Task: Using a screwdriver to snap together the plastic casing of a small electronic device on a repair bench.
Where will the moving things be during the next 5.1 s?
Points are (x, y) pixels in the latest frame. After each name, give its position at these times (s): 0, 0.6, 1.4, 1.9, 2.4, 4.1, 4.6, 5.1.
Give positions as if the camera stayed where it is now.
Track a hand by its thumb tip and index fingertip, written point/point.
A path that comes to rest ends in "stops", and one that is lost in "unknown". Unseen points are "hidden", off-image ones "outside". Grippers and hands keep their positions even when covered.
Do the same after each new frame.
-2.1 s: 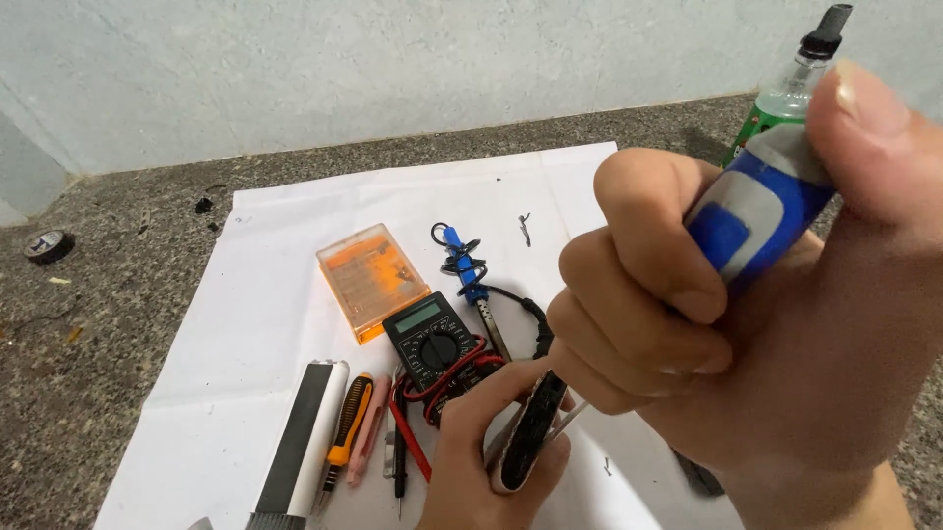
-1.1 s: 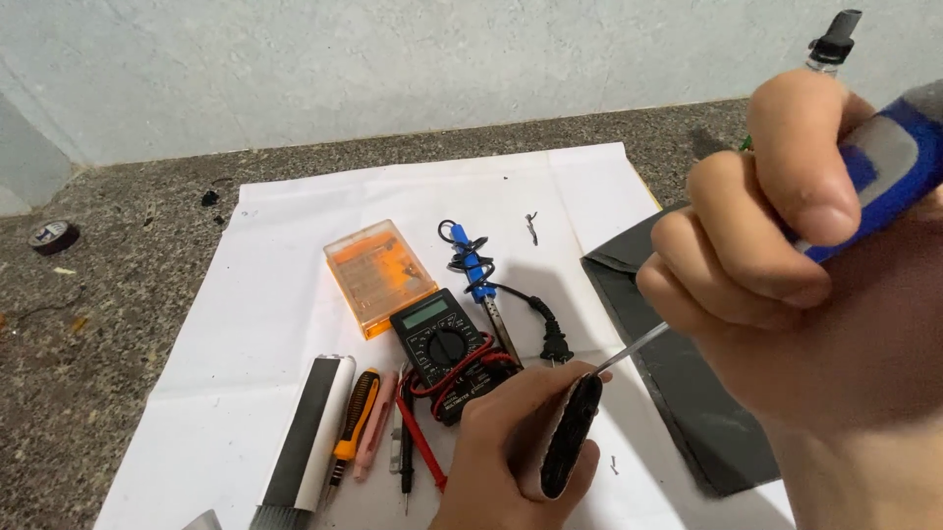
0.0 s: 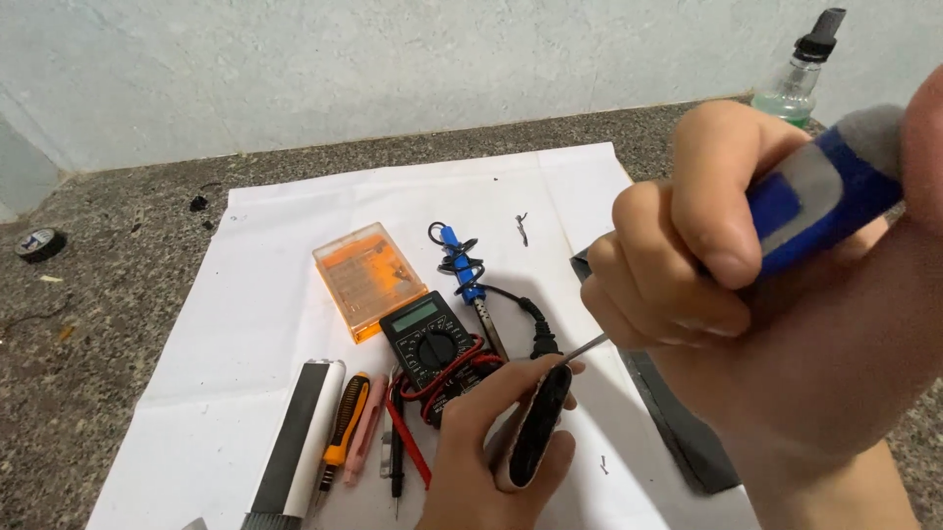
blue and gray screwdriver: (796, 209) (817, 172) (746, 158) (730, 165) (694, 178) (773, 175) (778, 186) (789, 242)
silver power bank with black end cap: (535, 430) (555, 442) (572, 453) (568, 452) (551, 445) (550, 436) (549, 437) (517, 414)
left hand: (561, 424)/(586, 374) (588, 436)/(601, 385) (592, 451)/(613, 391) (592, 453)/(608, 389) (583, 438)/(598, 381) (577, 436)/(602, 381) (582, 432)/(599, 378) (555, 416)/(567, 370)
right hand: (779, 91)/(704, 228) (838, 38)/(728, 198) (836, 13)/(720, 181) (783, 20)/(700, 185) (722, 59)/(677, 166) (779, 81)/(745, 208) (783, 100)/(747, 228) (770, 117)/(728, 244)

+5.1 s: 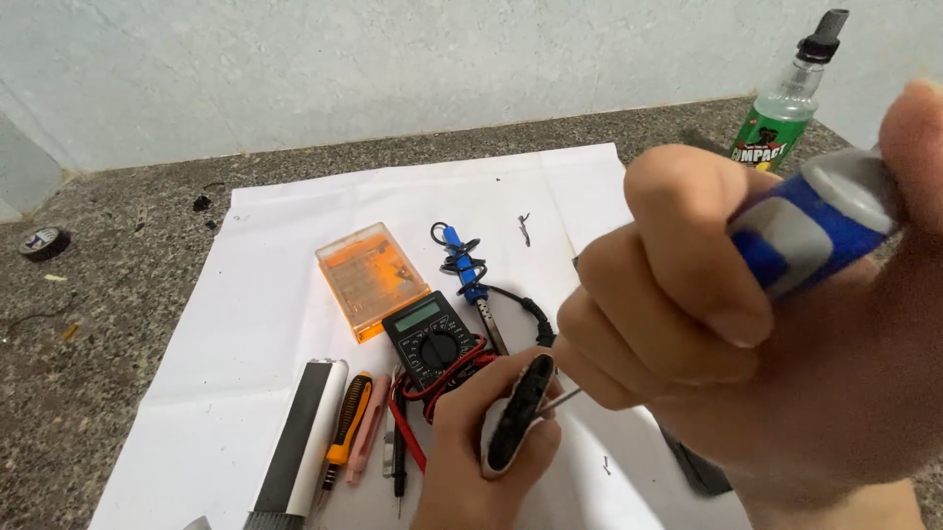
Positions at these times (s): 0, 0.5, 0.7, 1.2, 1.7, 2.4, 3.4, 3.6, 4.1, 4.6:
blue and gray screwdriver: (788, 243) (787, 276) (791, 278) (784, 292) (837, 162) (784, 191) (772, 209) (776, 227) (771, 268) (755, 281)
silver power bank with black end cap: (517, 414) (501, 407) (497, 403) (482, 392) (548, 446) (541, 439) (546, 440) (542, 441) (503, 413) (473, 394)
left hand: (555, 416)/(567, 370) (542, 408)/(556, 359) (537, 408)/(549, 358) (529, 397)/(536, 351) (582, 447)/(602, 391) (572, 447)/(593, 380) (583, 442)/(590, 375) (573, 443)/(587, 375) (546, 418)/(558, 367) (519, 404)/(532, 369)
right hand: (769, 118)/(728, 245) (785, 114)/(737, 249) (766, 116)/(722, 252) (764, 137)/(715, 266) (861, 92)/(786, 241) (860, 105)/(773, 258) (894, 136)/(795, 291) (895, 152)/(793, 298) (903, 177)/(795, 315) (848, 190)/(741, 326)

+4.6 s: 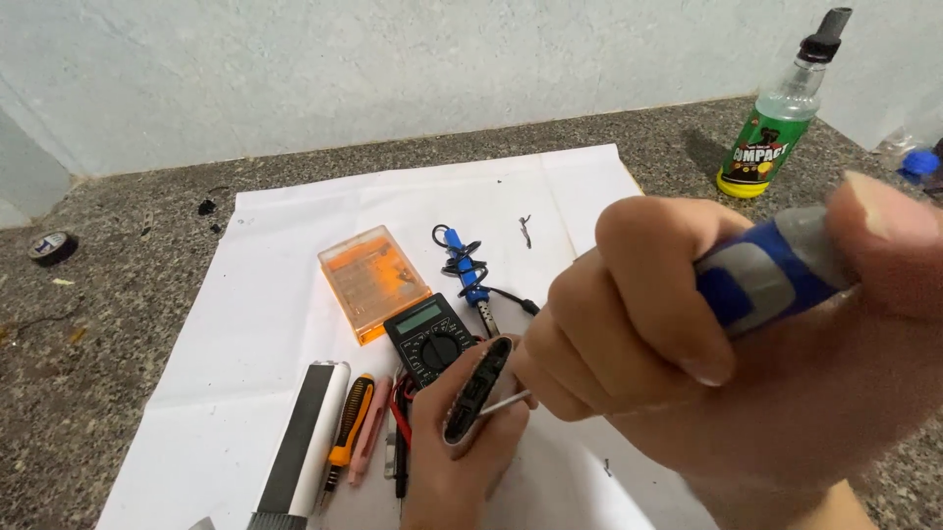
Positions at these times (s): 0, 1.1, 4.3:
blue and gray screwdriver: (751, 280) (716, 191) (702, 345)
silver power bank with black end cap: (477, 393) (541, 442) (444, 367)
left hand: (522, 403)/(535, 368) (580, 450)/(577, 377) (491, 373)/(489, 335)
right hand: (840, 190)/(739, 324) (816, 110)/(770, 259) (761, 322)/(659, 414)

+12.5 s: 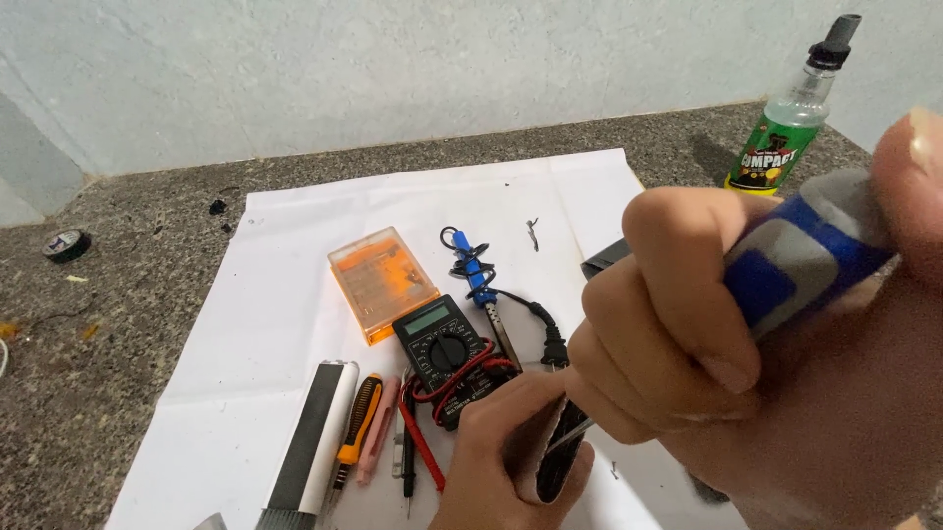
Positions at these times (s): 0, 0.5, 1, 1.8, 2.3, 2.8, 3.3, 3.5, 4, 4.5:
silver power bank with black end cap: (553, 449) (558, 463) (586, 469) stops
left hand: (587, 438)/(603, 384) (584, 456)/(606, 396) (606, 477)/(627, 398) (614, 483)/(636, 407) (608, 482)/(634, 406) (613, 481)/(635, 407) (616, 482)/(634, 406) (616, 481)/(635, 404) (614, 483)/(628, 402) (615, 487)/(628, 400)

